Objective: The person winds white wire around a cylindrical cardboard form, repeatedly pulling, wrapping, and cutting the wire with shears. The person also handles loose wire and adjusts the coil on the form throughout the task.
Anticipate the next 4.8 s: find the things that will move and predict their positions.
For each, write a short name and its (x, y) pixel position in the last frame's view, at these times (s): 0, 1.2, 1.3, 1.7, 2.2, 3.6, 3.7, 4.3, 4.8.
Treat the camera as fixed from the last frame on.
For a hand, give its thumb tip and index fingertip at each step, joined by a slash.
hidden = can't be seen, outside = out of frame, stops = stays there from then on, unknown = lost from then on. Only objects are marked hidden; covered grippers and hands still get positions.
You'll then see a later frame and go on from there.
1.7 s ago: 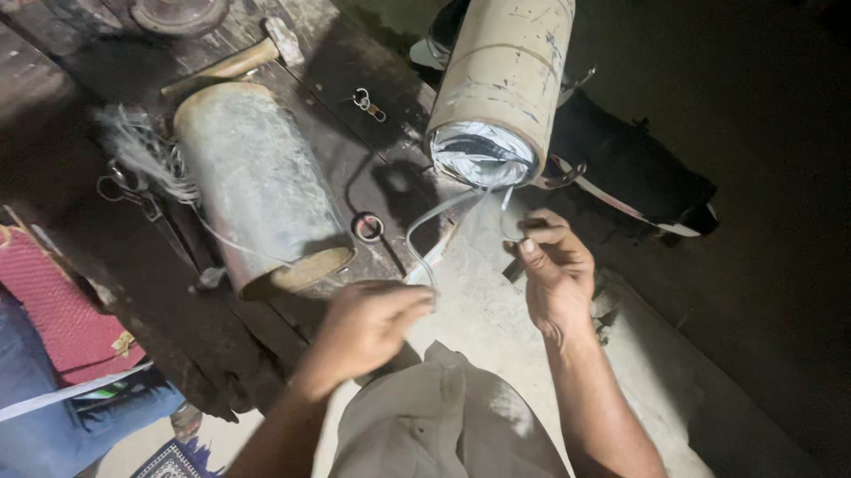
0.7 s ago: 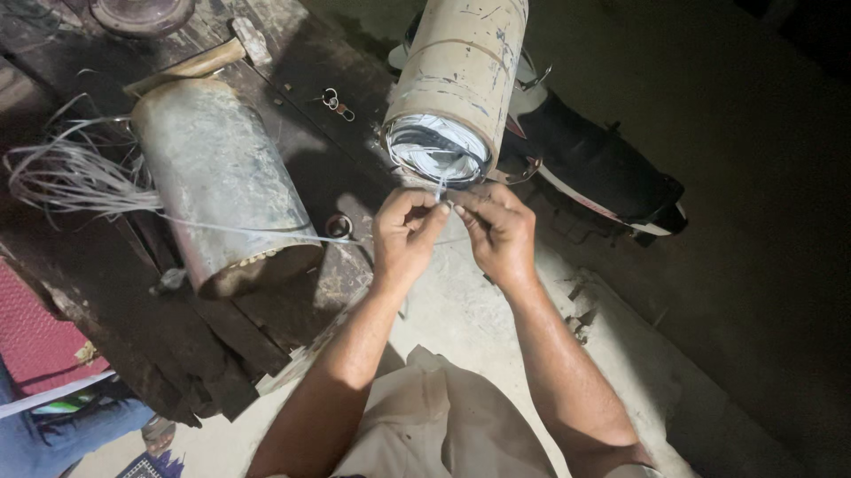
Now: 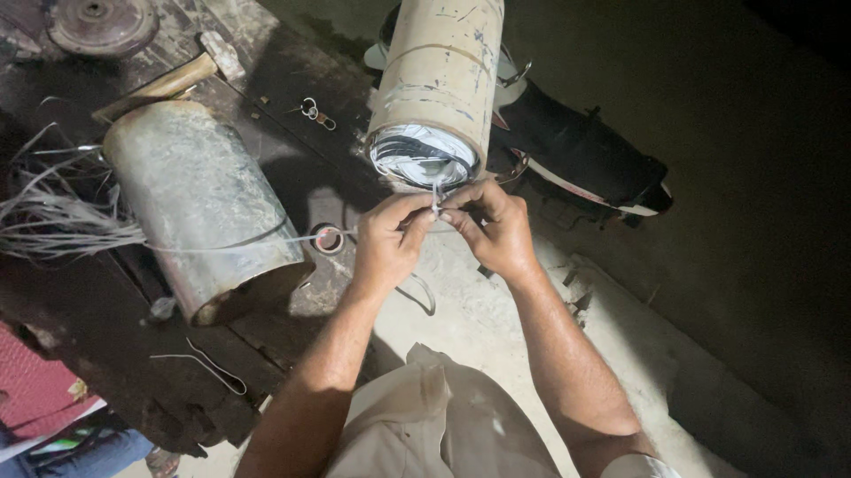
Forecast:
white binding wire: (436, 210) (439, 208) (447, 201) (459, 192) (440, 210) (465, 206) (461, 207) (445, 230) (432, 235)
left hand: (430, 213)/(431, 199) (394, 199)/(401, 194) (411, 202)/(417, 202) (421, 217)/(424, 206) (466, 278)/(472, 259) (468, 179)/(486, 162) (473, 179)/(490, 160) (474, 193)/(485, 174) (480, 175)/(466, 162)
right hand: (445, 213)/(456, 205) (475, 222)/(486, 230) (509, 227)/(503, 241) (544, 163)/(538, 186) (469, 240)/(485, 201) (463, 210)/(464, 212) (451, 222)/(451, 223) (445, 233)/(426, 220) (430, 228)/(414, 221)

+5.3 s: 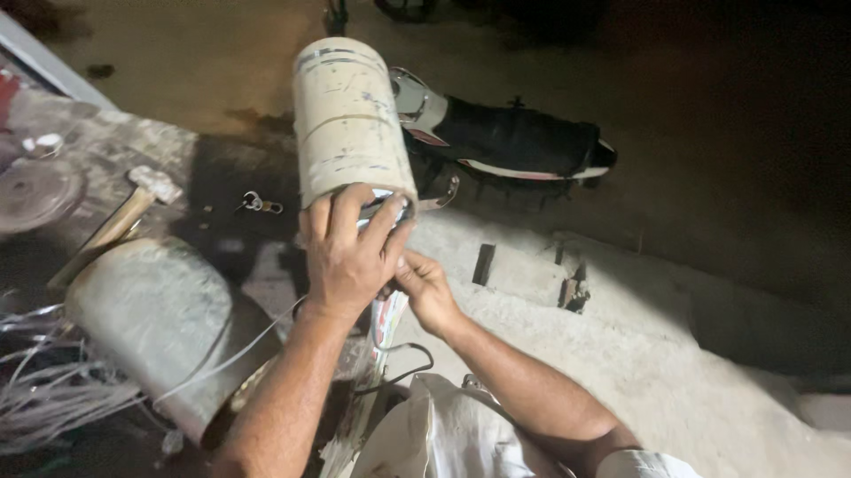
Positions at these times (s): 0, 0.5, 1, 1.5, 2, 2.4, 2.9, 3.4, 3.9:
white binding wire: (396, 266) (390, 250) (389, 249) (394, 249) (397, 249) (399, 249) (409, 254) (413, 259) (411, 262)
left hand: (405, 227)/(400, 205) (337, 241)/(311, 217) (348, 229)/(332, 219) (336, 254)/(307, 223) (345, 231)/(323, 228) (368, 235)/(351, 212) (420, 206)/(341, 158) (423, 211)/(350, 159) (423, 214)/(340, 167)
right hand: (399, 262)/(379, 268) (402, 251)/(388, 271) (399, 255)/(388, 277) (415, 248)/(401, 267) (409, 253)/(397, 273) (414, 250)/(401, 270) (417, 256)/(393, 270) (419, 267)/(397, 276) (419, 268)/(392, 275)

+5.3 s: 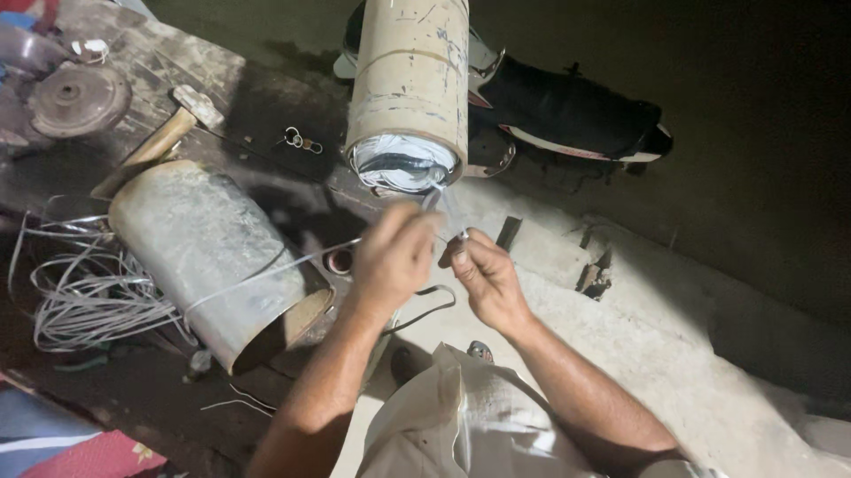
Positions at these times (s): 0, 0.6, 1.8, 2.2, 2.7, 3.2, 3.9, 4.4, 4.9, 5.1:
white binding wire: (445, 212) (457, 241) (429, 228) (412, 213) (439, 229) (495, 231) (502, 166) (454, 194) (445, 220) (441, 213)
left hand: (430, 226)/(430, 209) (435, 244)/(449, 230) (439, 252)/(436, 250) (405, 223)/(399, 219) (436, 255)/(431, 247) (488, 243)/(481, 239) (469, 213)/(463, 217) (423, 207)/(435, 222) (406, 210)/(416, 228) (414, 210)/(422, 222)
right hand: (454, 255)/(447, 266) (484, 261)/(469, 247) (466, 190)/(427, 174) (470, 200)/(427, 179) (490, 197)/(476, 170) (563, 193)/(543, 219) (549, 125)/(555, 149) (508, 207)/(471, 197) (473, 206)/(445, 188) (461, 197)/(444, 181)

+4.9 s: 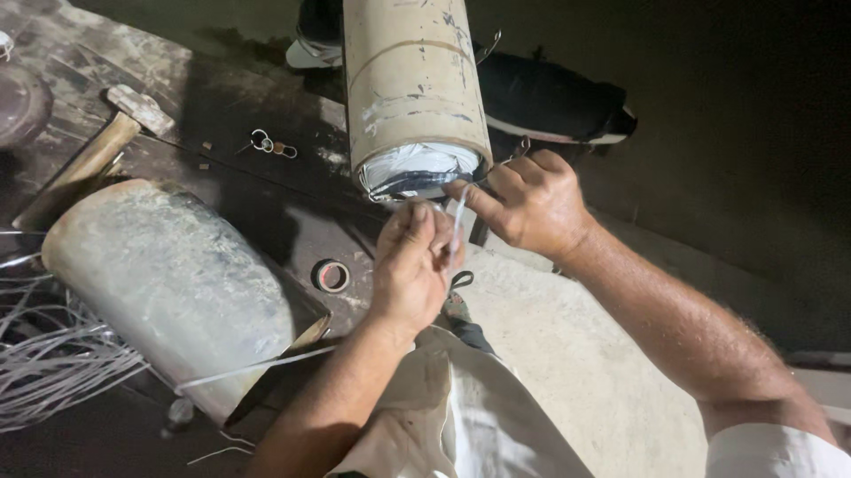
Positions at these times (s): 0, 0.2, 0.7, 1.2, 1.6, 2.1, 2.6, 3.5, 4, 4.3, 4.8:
white binding wire: (457, 215) (435, 206) (433, 197) (459, 205) (457, 209) (438, 267) (443, 227) (423, 206) (418, 206) (430, 208) (465, 205)
left hand: (419, 206)/(429, 225) (425, 205)/(433, 218) (480, 225)/(472, 233) (491, 218)/(478, 214) (476, 203)/(471, 204) (481, 225)/(491, 207) (478, 239)/(482, 232) (497, 231)/(482, 231) (400, 210)/(392, 214) (439, 265)/(425, 260) (501, 246)/(486, 237)
right hand: (483, 199)/(454, 180) (471, 189)/(453, 172) (526, 199)/(552, 182) (522, 155)/(575, 145) (543, 177)/(573, 172) (494, 333)/(511, 325) (513, 218)/(512, 193) (499, 192)/(473, 180) (522, 160)/(515, 153) (540, 181)/(530, 193) (519, 216)/(517, 217)

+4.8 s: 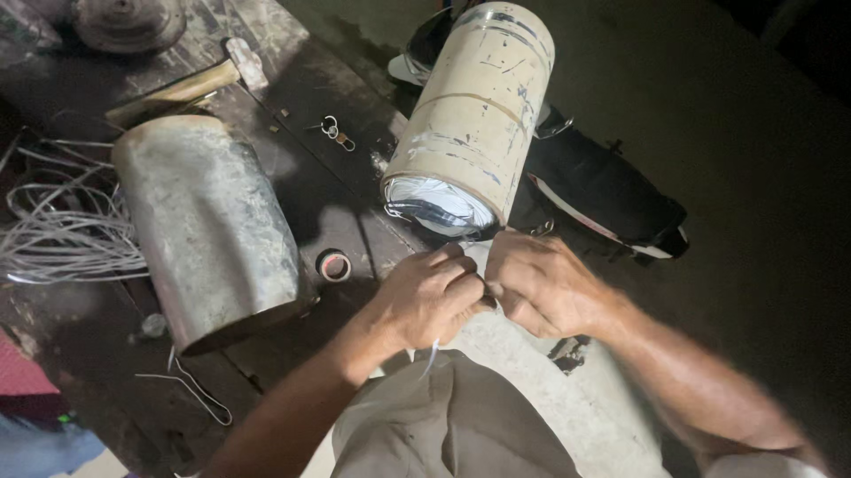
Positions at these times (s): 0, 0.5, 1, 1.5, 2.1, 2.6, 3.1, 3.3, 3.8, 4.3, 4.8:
white binding wire: (476, 252) (473, 258) (471, 217) stops
large metal shears: hidden hidden hidden hidden hidden (166, 275) (34, 253) (68, 282) (254, 362) (324, 366) (479, 377)
left hand: (482, 306)/(471, 293) (484, 300)/(470, 292) (289, 373)/(275, 355) (175, 348)/(161, 338) (176, 232)/(143, 231) (142, 262)/(147, 260) (59, 280)/(44, 254) (67, 315)/(71, 280) (182, 354)/(201, 301) (259, 374)/(299, 353) (354, 291)/(352, 277)
right hand: (506, 285)/(505, 286) (525, 285)/(526, 281) (457, 391)/(452, 378) (337, 408)/(330, 399) (326, 421)/(327, 408) (325, 423)/(325, 411) (331, 415)/(327, 401) (325, 390)/(317, 380) (327, 363)/(320, 340) (324, 413)/(358, 379) (490, 443)/(465, 408)

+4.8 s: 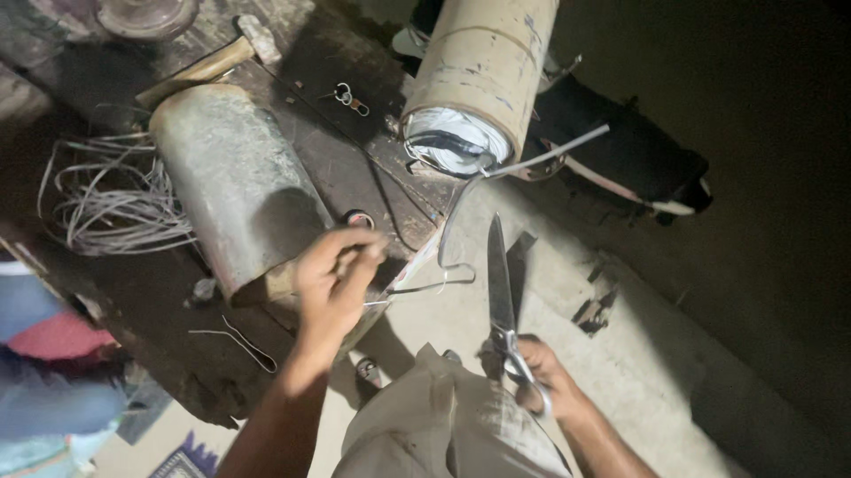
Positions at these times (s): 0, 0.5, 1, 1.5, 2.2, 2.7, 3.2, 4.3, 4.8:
white binding wire: (485, 174) (493, 183) (495, 186) (508, 181) (519, 183) (498, 208) (497, 215) (483, 222) (455, 231)
large metal shears: (504, 335) (535, 316) (582, 294) (631, 262) (631, 265) (576, 239) (566, 199) (561, 213) (551, 215)
left hand: (378, 248)/(376, 234) (477, 211)/(458, 191) (474, 202)/(462, 192) (523, 217)/(508, 206) (548, 201)/(546, 179) (505, 263)/(516, 237) (513, 268)/(521, 240) (491, 265)/(496, 242) (461, 273)/(463, 257)
right hand: (519, 395)/(491, 368) (594, 376)/(514, 371) (638, 355)/(562, 346) (714, 300)/(622, 310) (712, 304)/(618, 305) (625, 277)/(609, 272) (615, 235)/(623, 224) (609, 254)/(606, 239) (598, 254)/(602, 241)

